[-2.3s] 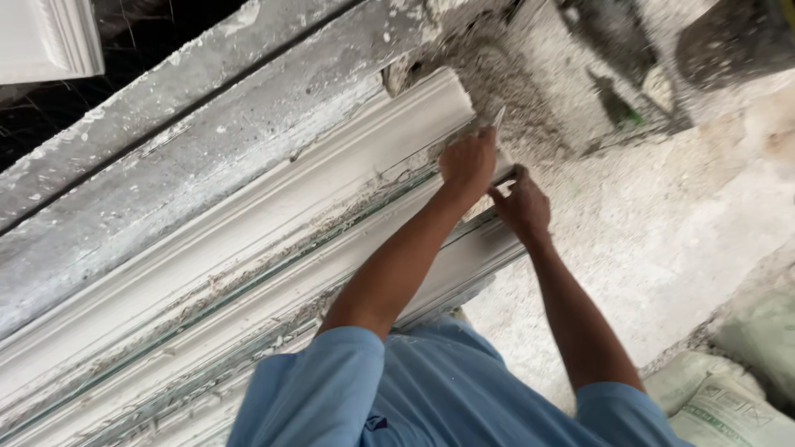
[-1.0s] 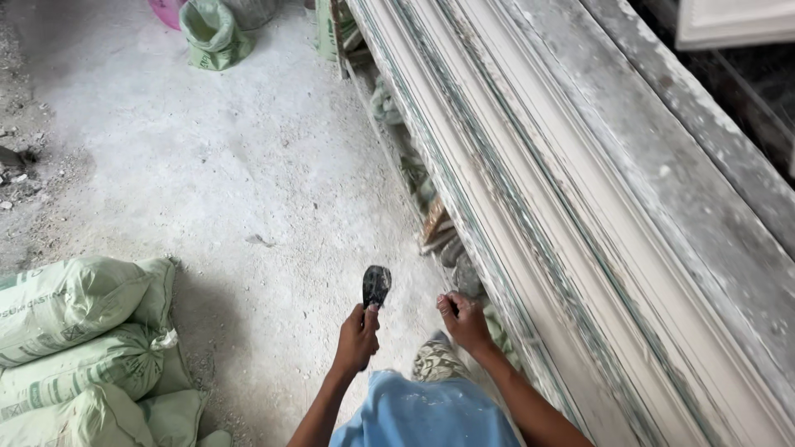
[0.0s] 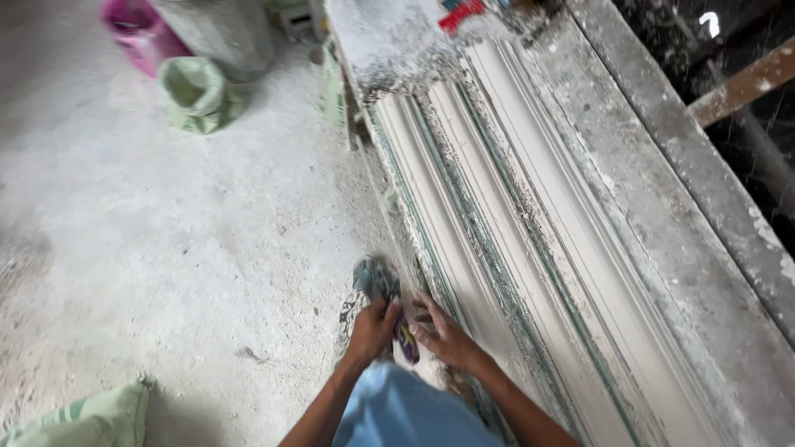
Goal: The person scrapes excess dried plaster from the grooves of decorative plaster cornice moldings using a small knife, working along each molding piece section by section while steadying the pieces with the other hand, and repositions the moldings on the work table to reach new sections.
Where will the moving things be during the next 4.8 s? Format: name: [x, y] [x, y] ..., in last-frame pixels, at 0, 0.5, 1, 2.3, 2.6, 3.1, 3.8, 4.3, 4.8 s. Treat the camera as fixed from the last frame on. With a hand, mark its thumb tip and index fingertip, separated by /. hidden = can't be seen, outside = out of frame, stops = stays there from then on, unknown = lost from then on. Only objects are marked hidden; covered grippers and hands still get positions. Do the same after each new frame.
small putty knife with purple handle: [395, 317] [451, 220] [494, 271] [465, 212] [460, 198] [444, 160] [440, 179] [448, 174] [469, 210]
left hand: [398, 305]/[396, 315] [436, 197]/[432, 189] [466, 254]/[470, 247] [429, 190]/[433, 175] [426, 180]/[434, 168] [426, 175]/[431, 159] [416, 178]/[420, 169] [443, 164]/[444, 158] [457, 185]/[471, 199]
right hand: [413, 326]/[419, 288] [448, 239]/[461, 218] [483, 272]/[493, 259] [463, 219]/[469, 221] [458, 206]/[460, 207] [441, 160]/[442, 166] [493, 331]/[507, 320] [515, 383]/[539, 386] [515, 382]/[541, 393]

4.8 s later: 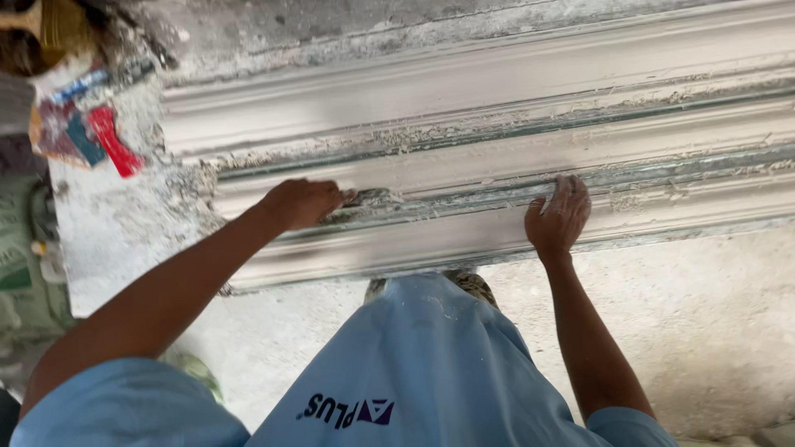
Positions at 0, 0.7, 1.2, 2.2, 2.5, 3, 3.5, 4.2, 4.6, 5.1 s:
small putty knife with purple handle: [358, 199] [341, 204] [402, 191] [547, 170] [421, 189] [288, 232] [300, 232] [390, 225] [366, 215] [352, 228]
left hand: [327, 207]/[346, 192] [315, 212]/[341, 197] [376, 196]/[396, 187] [522, 175]/[525, 173] [405, 199]/[421, 189] [269, 246]/[277, 227] [282, 257]/[283, 229] [414, 215]/[411, 226] [389, 202]/[400, 214] [359, 244]/[363, 250]
right hand: [543, 197]/[560, 176] [550, 198]/[569, 184] [549, 197]/[567, 184] [549, 196]/[566, 186] [552, 193]/[568, 178] [560, 200]/[572, 185] [563, 201]/[574, 187] [560, 197]/[577, 178] [554, 198]/[572, 178] [549, 197]/[569, 176]

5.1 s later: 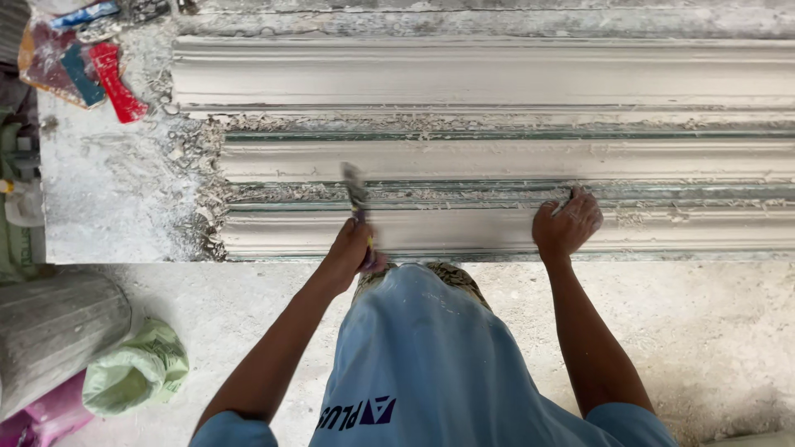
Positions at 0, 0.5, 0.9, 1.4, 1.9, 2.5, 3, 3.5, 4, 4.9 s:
small putty knife with purple handle: [359, 209] [356, 193] [464, 189] [506, 176] [574, 174] [650, 176] [641, 181] [586, 179] [690, 176] [690, 176]
left hand: [365, 225]/[368, 232] [336, 209]/[349, 202] [449, 203]/[460, 201] [488, 181]/[497, 169] [552, 175]/[564, 173] [632, 178]/[629, 178] [618, 183]/[617, 180] [568, 179]/[573, 175] [671, 179]/[676, 174] [674, 178]/[687, 170]
right hand: [555, 205]/[578, 187] [553, 203]/[578, 185] [553, 200]/[580, 180] [633, 199]/[657, 186] [624, 206]/[644, 191] [623, 209]/[650, 197] [623, 210]/[652, 200] [702, 262]/[717, 250] outside outside

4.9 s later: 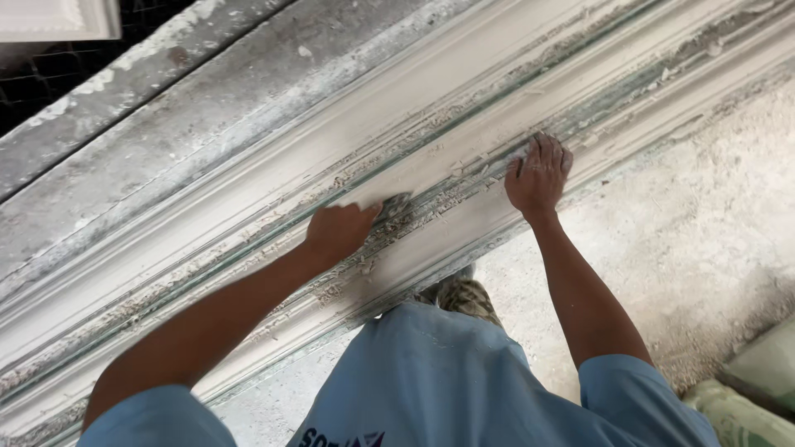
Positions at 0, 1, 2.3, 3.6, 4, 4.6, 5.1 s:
small putty knife with purple handle: [388, 207] [466, 162] [565, 102] [578, 93] [598, 81] [589, 90] [579, 103]
left hand: [371, 220]/[384, 202] [442, 175]/[453, 161] [548, 114]/[547, 114] [554, 111]/[546, 116] [578, 96]/[578, 91] [571, 104]/[583, 89] [570, 115]/[582, 95]
right hand: [517, 158]/[533, 137] [561, 134]/[566, 123] [631, 89]/[651, 60] [642, 101]/[646, 88] [727, 24]/outside [721, 32]/[737, 3] [725, 32]/[736, 6]

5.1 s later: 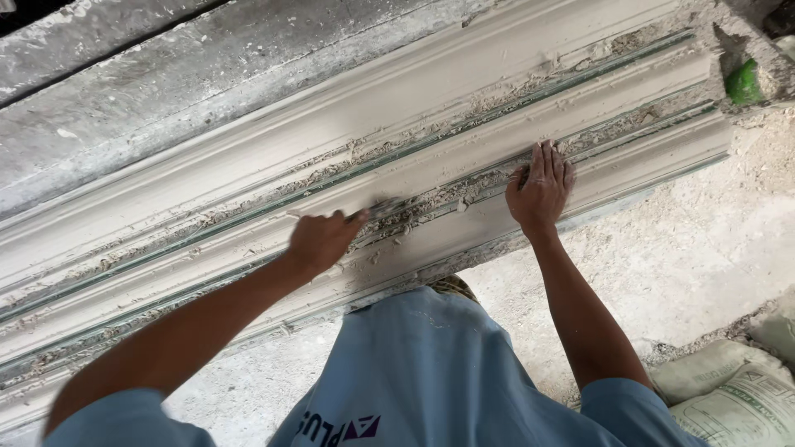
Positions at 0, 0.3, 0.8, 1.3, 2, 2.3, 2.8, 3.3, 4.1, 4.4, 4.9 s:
small putty knife with purple handle: [374, 212] [384, 207] [370, 221] [465, 188] [317, 375] [320, 368] [385, 248] [418, 194] [577, 145] [621, 121] [633, 118]
left hand: [363, 223]/[379, 205] [373, 219]/[394, 199] [337, 239]/[351, 221] [439, 210]/[454, 190] [335, 390]/[321, 382] [339, 383]/[325, 375] [388, 275]/[372, 260] [417, 214]/[418, 207] [575, 160]/[573, 150] [624, 138]/[619, 134] [626, 139]/[611, 137]
right hand: [524, 167]/[539, 143] [524, 168]/[539, 144] [528, 169]/[540, 143] [513, 152]/[519, 128] [335, 328]/[329, 324] [338, 331]/[338, 329] [504, 187]/[499, 174] [562, 153]/[583, 118] [625, 205]/[633, 186] [667, 173]/[672, 154] [738, 93]/[725, 81]

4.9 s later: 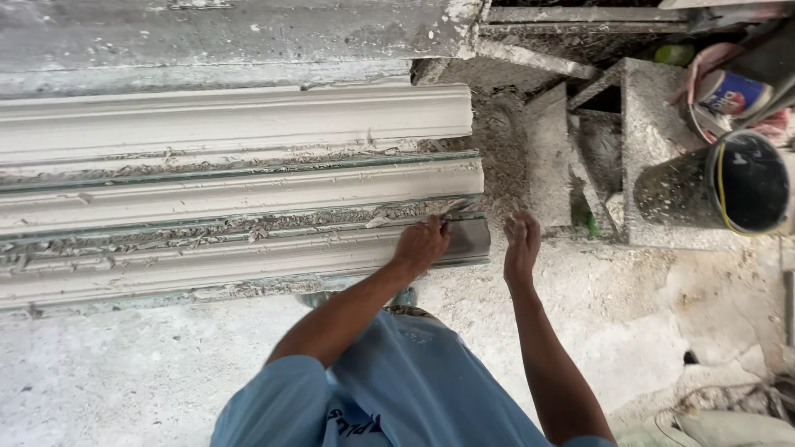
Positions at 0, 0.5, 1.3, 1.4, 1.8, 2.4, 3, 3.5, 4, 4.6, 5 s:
small putty knife with purple handle: [450, 215] [394, 148] [421, 162] [422, 162] [423, 153] [418, 155] [418, 154] [403, 152] [248, 297] [30, 439] outside
left hand: [441, 230]/[432, 225] [383, 171]/[380, 139] [405, 183]/[410, 157] [406, 183]/[411, 157] [407, 172]/[408, 148] [401, 177]/[401, 153] [402, 175]/[404, 152] [403, 164]/[400, 141] [262, 312]/[238, 298] [57, 442]/[35, 440] outside
right hand: [522, 218]/[520, 207] [448, 182]/[468, 176] [457, 219]/[469, 230] [457, 220]/[471, 226] [520, 192]/[490, 178] [497, 207]/[469, 196] [494, 196]/[475, 193] [511, 136]/[510, 135] [306, 239]/[304, 235] [87, 368]/[85, 361] [4, 376]/[7, 367]

